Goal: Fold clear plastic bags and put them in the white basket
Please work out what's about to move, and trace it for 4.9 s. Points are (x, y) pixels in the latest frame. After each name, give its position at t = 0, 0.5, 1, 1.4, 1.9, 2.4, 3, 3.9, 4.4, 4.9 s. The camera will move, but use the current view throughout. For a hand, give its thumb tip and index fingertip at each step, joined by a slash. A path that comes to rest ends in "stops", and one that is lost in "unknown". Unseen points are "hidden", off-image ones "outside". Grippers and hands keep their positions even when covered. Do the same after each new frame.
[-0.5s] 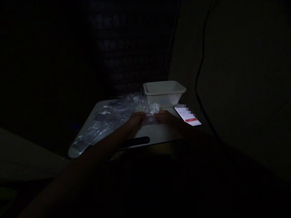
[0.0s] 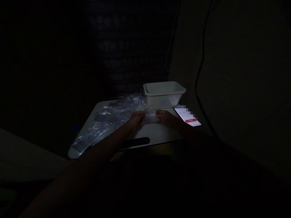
small folded clear plastic bag: (151, 116) (152, 120) (150, 124) (150, 128) (150, 127) (150, 128) (150, 127) (150, 127) (152, 124) (150, 122)
left hand: (146, 116)/(147, 114) (144, 117)/(146, 118) (153, 129)/(150, 118) (154, 132)/(151, 120) unknown
right hand: (155, 116)/(154, 116) (159, 114)/(156, 111) (149, 122)/(147, 116) (148, 125)/(148, 119) (149, 125)/(148, 119) (149, 125)/(148, 120) (148, 124)/(148, 119) (148, 124)/(148, 120) (150, 120)/(151, 119) unknown

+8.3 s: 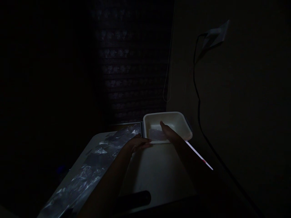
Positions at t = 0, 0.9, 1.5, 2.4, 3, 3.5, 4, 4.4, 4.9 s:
clear plastic bag: hidden hidden hidden (132, 134) (133, 137) (139, 137) (149, 140) (161, 133) (159, 146)
left hand: (151, 141)/(150, 139) (149, 133)/(147, 133) (140, 131)/(142, 134) (131, 143)/(133, 141) (136, 145)/(132, 131) (136, 131)/(137, 132) (137, 134)/(137, 136) (139, 125)/(139, 123) (140, 139)/(141, 142)

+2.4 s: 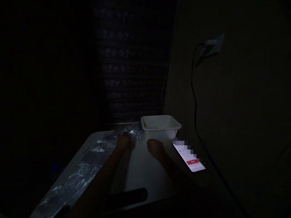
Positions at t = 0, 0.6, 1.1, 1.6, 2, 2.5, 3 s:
clear plastic bag: (130, 134) (131, 137) (138, 136) (148, 139) (161, 132) (157, 145) (164, 137)
left hand: (129, 142)/(131, 140) (134, 144)/(130, 130) (135, 130)/(136, 131) (136, 133)/(136, 135) (139, 124)/(139, 122) (139, 138)/(140, 141) (145, 130)/(145, 132)
right hand: (149, 145)/(146, 145) (140, 139)/(134, 135) (147, 132)/(148, 119) (161, 125)/(157, 126) (179, 120)/(177, 120) (170, 139)/(170, 134) (181, 126)/(179, 126)

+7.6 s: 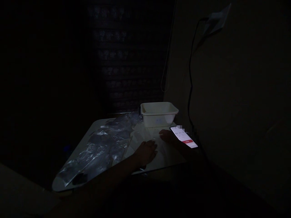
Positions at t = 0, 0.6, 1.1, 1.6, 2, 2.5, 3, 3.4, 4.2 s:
left hand: (157, 153)/(158, 146) (157, 150)/(158, 143) (157, 148)/(157, 145) (147, 141)/(151, 138) (149, 142)/(153, 139) (156, 151)/(157, 144) (157, 149)/(158, 145) stops

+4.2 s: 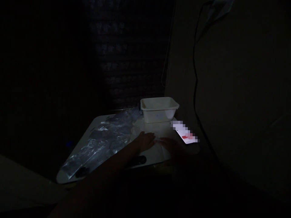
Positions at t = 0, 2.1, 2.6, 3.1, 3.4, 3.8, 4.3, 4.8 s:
clear plastic bag: (154, 140) (149, 140) (144, 139) (145, 140) (146, 141) stops
left hand: (156, 142)/(157, 139) (139, 134)/(136, 138) (138, 129)/(139, 135) unknown
right hand: (163, 163)/(158, 142) (158, 142)/(154, 135) (137, 148)/(135, 143) (147, 139)/(147, 141) (152, 134)/(151, 136) (154, 134)/(150, 132) (145, 142)/(143, 135) (144, 143)/(144, 135)

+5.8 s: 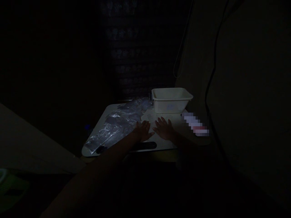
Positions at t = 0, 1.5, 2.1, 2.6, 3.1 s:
clear plastic bag: (154, 130) (161, 131) (164, 131) (166, 129) (165, 125)
left hand: (154, 133)/(151, 125) (148, 156)/(155, 133) (155, 144)/(158, 142) (156, 133)/(153, 138) unknown
right hand: (154, 129)/(155, 122) (171, 123)/(168, 116) (177, 126)/(173, 120) (181, 139)/(174, 131) (176, 130)/(174, 131)

